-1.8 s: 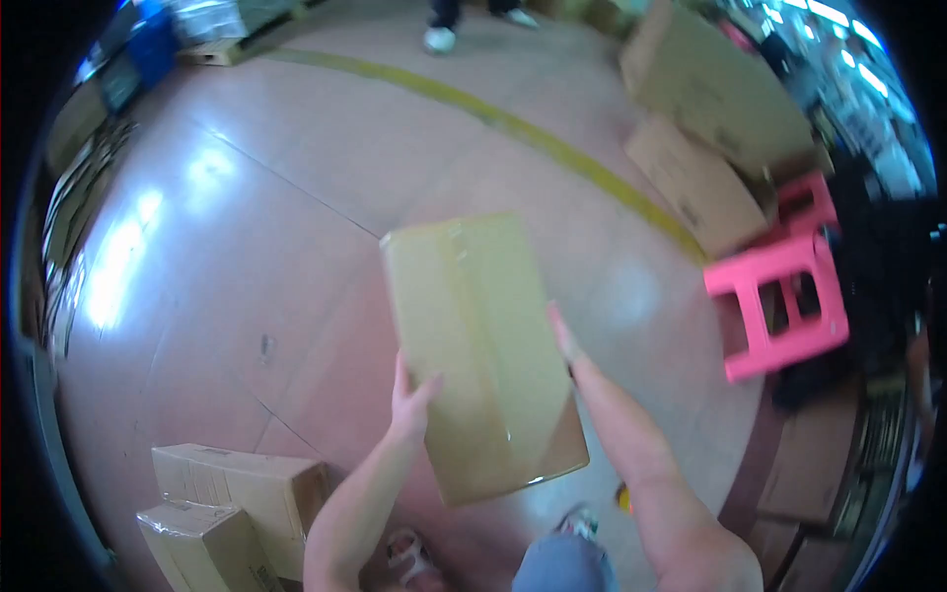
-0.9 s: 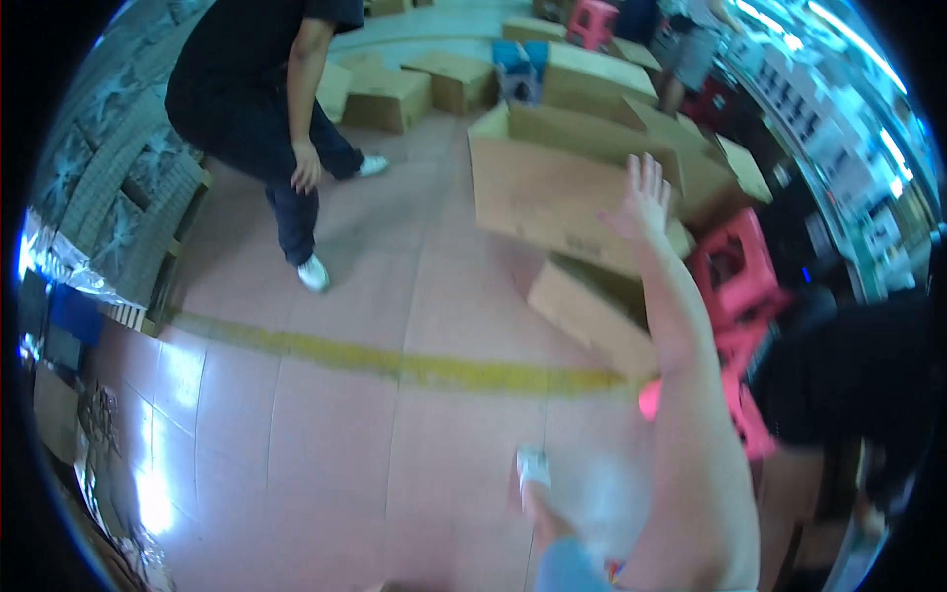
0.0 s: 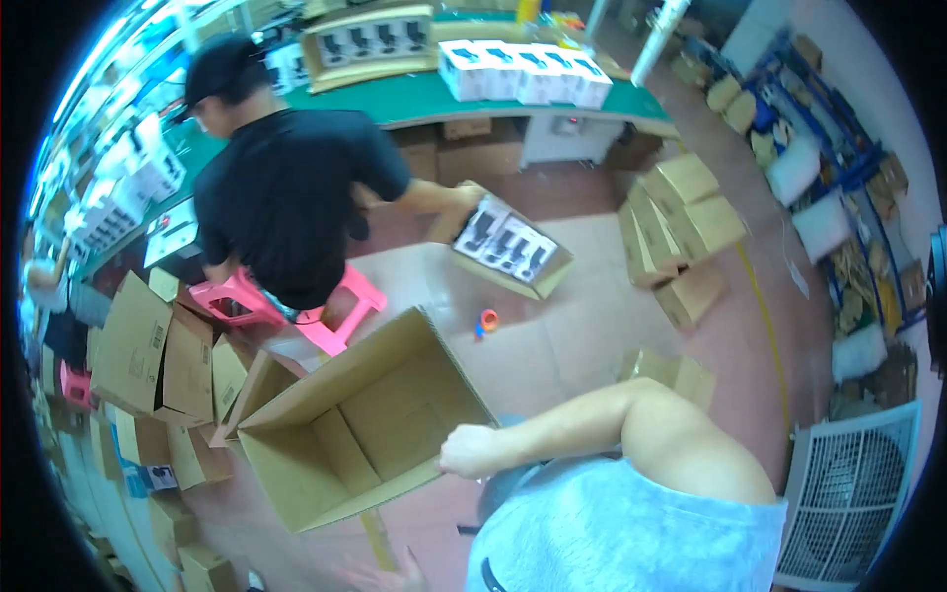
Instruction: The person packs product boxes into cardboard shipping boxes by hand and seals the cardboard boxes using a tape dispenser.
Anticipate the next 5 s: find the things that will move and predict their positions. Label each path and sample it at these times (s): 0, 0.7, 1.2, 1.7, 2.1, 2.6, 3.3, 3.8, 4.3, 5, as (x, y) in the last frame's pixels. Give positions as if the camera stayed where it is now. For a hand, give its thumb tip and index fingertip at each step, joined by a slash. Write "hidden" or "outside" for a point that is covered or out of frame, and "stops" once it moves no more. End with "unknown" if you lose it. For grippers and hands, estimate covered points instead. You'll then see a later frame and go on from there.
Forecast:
brown cardboard shipping box with flaps: (367, 422) (511, 296) (654, 43) (681, 35) (669, 32) outside stops
white and teal microphone box: (589, 83) (589, 83) (589, 83) (589, 83) (589, 83) (589, 83) (605, 84) (617, 61) (717, 34) (733, 73)
white and teal microphone box: (559, 75) (559, 75) (559, 75) (559, 75) (559, 75) (559, 75) (559, 75) (582, 62) (671, 18) (709, 60)
white and teal microphone box: (530, 74) (530, 74) (530, 74) (530, 74) (530, 74) (530, 74) (530, 74) (549, 69) outside (670, 59)
white and teal microphone box: (499, 70) (499, 70) (499, 70) (499, 70) (499, 70) (499, 70) (509, 71) (508, 59) outside (639, 30)
white and teal microphone box: (463, 70) (463, 70) (463, 70) (463, 70) (463, 70) (463, 70) (465, 63) (484, 55) stops
left hand: (401, 544)/(353, 544) (523, 381)/(519, 373) (664, 115)/(656, 106) (681, 71)/(675, 66) (573, 62)/(560, 50) (530, 67)/(508, 58) (515, 59)/(488, 74) (514, 52)/(499, 59) outside (651, 12)/(642, 21)
right hand: (458, 472)/(459, 470) (613, 308)/(599, 299) (740, 121)/(733, 116) (739, 119)/(738, 116) (718, 122)/(706, 114) (690, 90)/(686, 77) (609, 87)/(602, 95) (625, 77)/(615, 80) (715, 64)/(708, 55) (745, 103)/(733, 103)

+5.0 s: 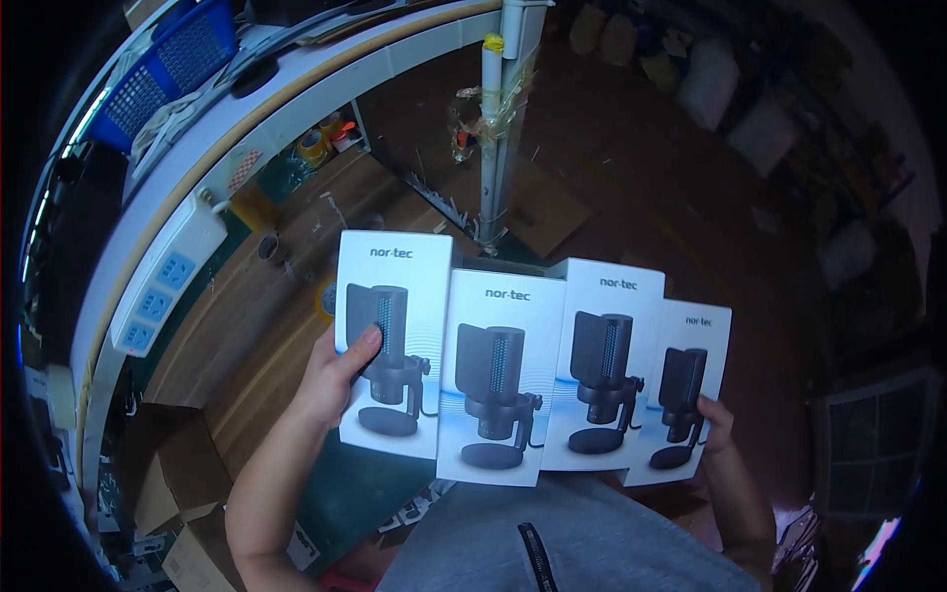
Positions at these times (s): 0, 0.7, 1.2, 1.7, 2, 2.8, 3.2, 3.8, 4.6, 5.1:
brown cardboard shipping box with flaps: (518, 266) (518, 266) (386, 476) (368, 478) stops
white and teal microphone box: (681, 392) (652, 368) (493, 373) (438, 383) stops
white and teal microphone box: (604, 367) (573, 370) (400, 461) (415, 436) (430, 431) (432, 422) (430, 434) stops
white and teal microphone box: (499, 377) (486, 406) (379, 526) (393, 482) stops
white and teal microphone box: (391, 343) (380, 409) (318, 577) (338, 536) (346, 535) (346, 535) (352, 528) (348, 495) (347, 509) (354, 509)
left hand: (373, 328)/(377, 316) (360, 416)/(355, 390) (289, 586)/(306, 567) (307, 570)/(312, 552) (320, 561)/(287, 546) (391, 421)/(343, 412) (410, 565)/(341, 506) (363, 529)/(329, 492) (336, 518)/(308, 511) (304, 491)/(292, 491)
right hand: (702, 399)/(672, 388) (670, 376)/(644, 355) (489, 392)/(458, 355) (423, 465)/(335, 414) (468, 487)/(378, 446) (369, 430)/(350, 404) (373, 466)/(340, 460) (300, 451)/(323, 465) (298, 455)/(310, 469) (279, 450)/(305, 480)

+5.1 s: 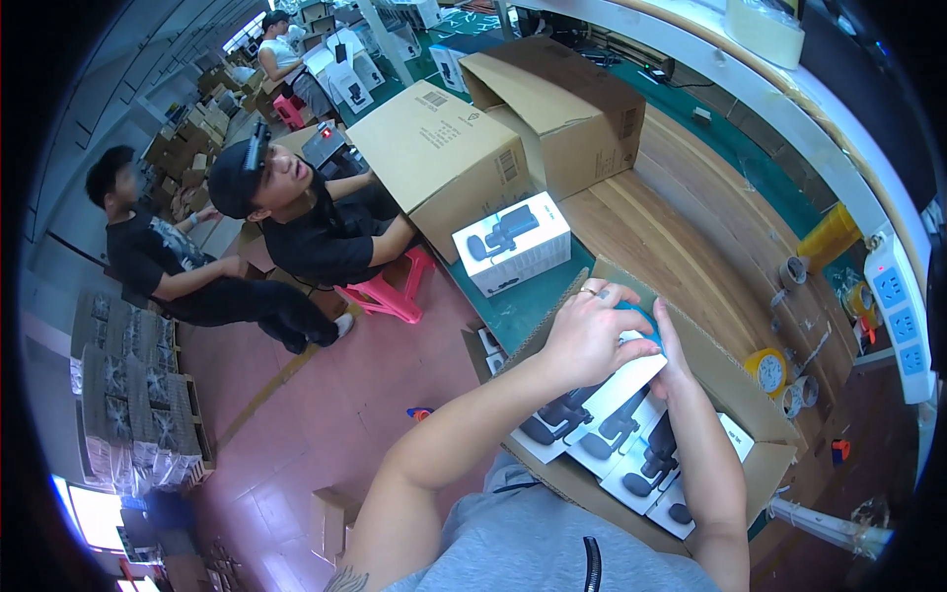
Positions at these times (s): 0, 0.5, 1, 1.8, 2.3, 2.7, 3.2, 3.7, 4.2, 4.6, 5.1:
brown cardboard shipping box with flaps: (651, 414) (651, 414) (651, 414) (651, 414) (634, 393) (636, 400) (650, 393) (637, 398) (636, 411) (641, 415) (547, 473)
white and teal microphone box: (710, 471) (710, 471) (710, 471) (710, 471) (710, 471) (710, 471) (710, 471) (710, 471) (710, 471) (699, 470) (631, 543)
white and teal microphone box: (651, 462) (651, 462) (651, 462) (651, 462) (651, 462) (651, 462) (651, 462) (651, 462) (651, 462) (668, 431) (576, 516)
white and teal microphone box: (611, 431) (611, 431) (611, 431) (611, 431) (611, 431) (611, 431) (611, 431) (611, 431) (611, 431) (611, 400) (492, 496)
white and teal microphone box: (595, 377) (599, 386) (571, 380) (582, 367) (569, 366) (569, 366) (569, 366) (569, 366) (569, 366) (580, 354) (480, 463)
left hand: (652, 353)/(644, 330) (658, 351)/(646, 328) (597, 346)/(584, 276) (549, 396)/(582, 356) (526, 348)/(528, 320) (524, 349)/(529, 323) (538, 337)/(526, 316) (530, 342)/(532, 311) (453, 362)/(485, 333) (516, 413)/(486, 379) (437, 507)/(435, 488)
right hand: (666, 298)/(619, 313) (678, 332)/(639, 327) (651, 333)/(643, 321) (581, 404)/(605, 357) (579, 418)/(597, 371) (579, 419)/(596, 373) (574, 417)/(593, 373) (576, 417)/(592, 373) (691, 425)/(702, 375) (761, 479)/(762, 470) (747, 531)/(751, 507)

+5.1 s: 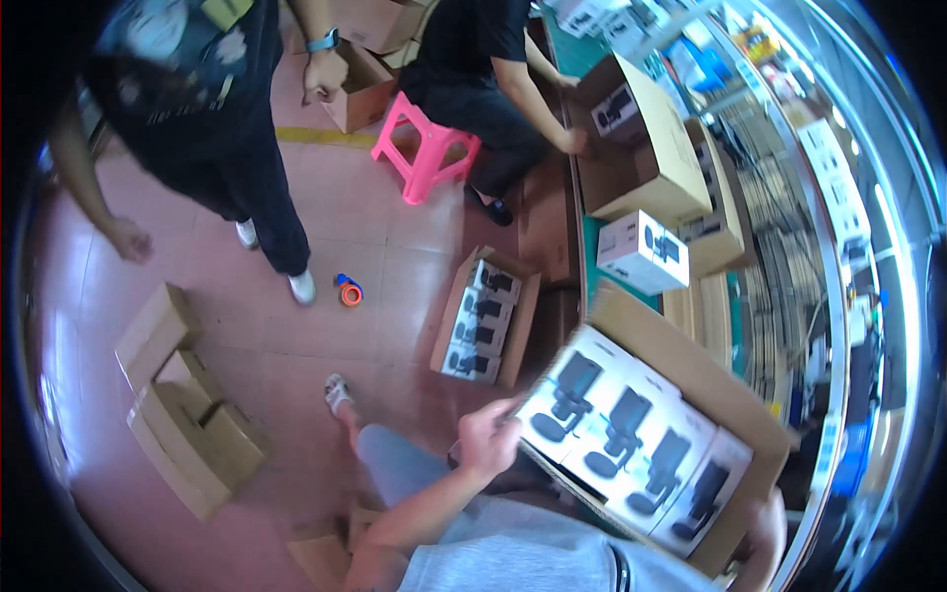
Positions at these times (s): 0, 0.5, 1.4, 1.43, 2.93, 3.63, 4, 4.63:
brown cardboard shipping box with flaps: (651, 429) (415, 369) (423, 322) (425, 319) (373, 295) (387, 311) (376, 305) (350, 284)
white and teal microphone box: (703, 496) (484, 349) (462, 352) (463, 351) (382, 306) stops
white and teal microphone box: (661, 471) (434, 365) (433, 339) (435, 336) (349, 294) stops
white and teal microphone box: (620, 429) (383, 376) (396, 317) (398, 313) (321, 263) (321, 263) (321, 263) hidden
white and teal microphone box: (570, 394) (338, 389) (365, 299) (367, 295) hidden hidden hidden hidden
left hand: (517, 420)/(523, 396) (322, 445)/(315, 434) (326, 313)/(326, 302) (327, 310)/(327, 298) (288, 245)/(259, 246) (308, 301)/(285, 287) (336, 315)/(293, 316) (332, 309)/(301, 304)
right hand: (751, 505)/(748, 496) (528, 336)/(533, 337) (523, 362)/(520, 359) (523, 363)/(520, 360) (428, 414)/(420, 373) (431, 366)/(432, 354) (436, 367)/(421, 347) (325, 292)/(314, 276)

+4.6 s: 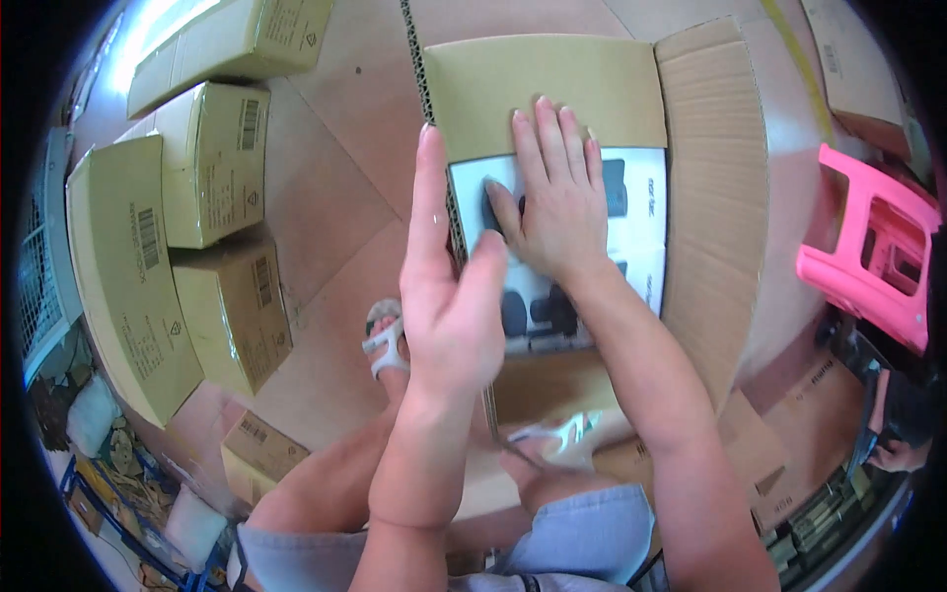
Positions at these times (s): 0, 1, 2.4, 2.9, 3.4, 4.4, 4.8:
brown cardboard shipping box with flaps: (584, 237) (629, 317) (508, 161) (539, 196) (480, 162) (445, 150) (433, 138)
blue and orange tape dispenser: (667, 291) (667, 291) (667, 291) (648, 272) (727, 233) (453, 15) (443, 110)
left hand: (481, 236)/(419, 137) (566, 151)/(527, 78) (314, 201)/(354, 176) (587, 86)/(626, 16) (520, 102)/(541, 48) (455, 2)/outside outside/(417, 4)
right hand: (503, 153)/(516, 104) (700, 219)/(697, 174) (595, 206)/(566, 178) (653, 295)/(672, 274) (700, 241)/(700, 221) (522, 95)/(552, 4) (487, 167)/(485, 89)

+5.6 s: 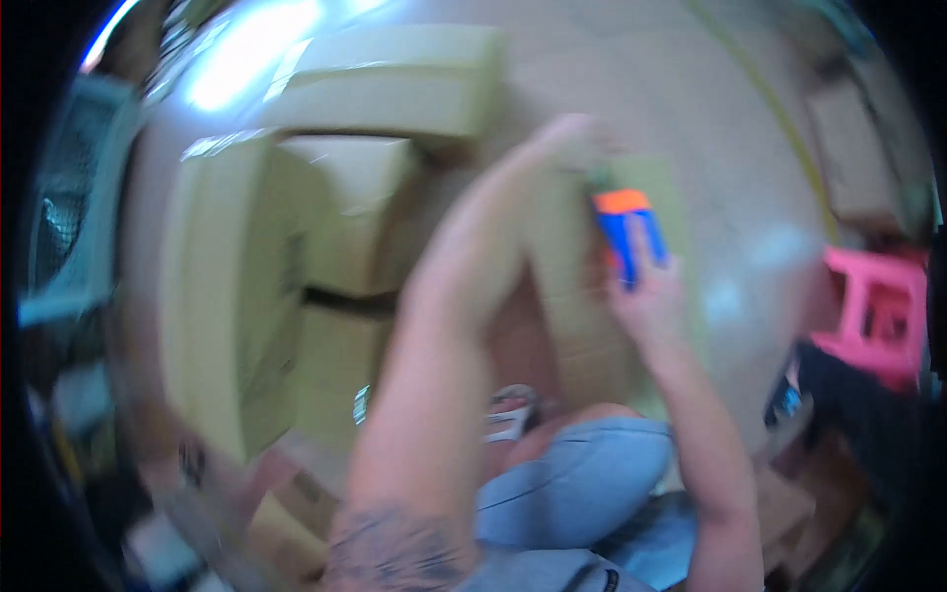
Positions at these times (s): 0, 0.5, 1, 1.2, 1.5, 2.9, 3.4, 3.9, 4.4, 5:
brown cardboard shipping box with flaps: (614, 289) (619, 295) (623, 301) (633, 317) (637, 336) (669, 315) (637, 346) (636, 345) (654, 362) (638, 366)
blue and orange tape dispenser: (627, 234) (656, 223) (689, 332) (691, 366) (689, 414) (744, 461) (781, 407) (783, 345) (768, 409) (720, 483)
left hand: (613, 160)/(611, 155) (600, 163)/(588, 132) (657, 161)/(655, 134) (680, 256)/(689, 217) (697, 275)/(696, 237) (714, 414)/(710, 381) (685, 308)/(679, 266) (684, 309)/(678, 273) (750, 333)/(754, 310) (749, 307)/(737, 296)
right hand: (621, 270)/(642, 218) (611, 254)/(641, 214) (661, 355)/(659, 318) (659, 395)/(662, 354) (651, 443)/(664, 395) (728, 464)/(745, 443) (769, 414)/(761, 398) (762, 335)/(766, 309) (738, 411)/(746, 386) (687, 506)/(706, 474)

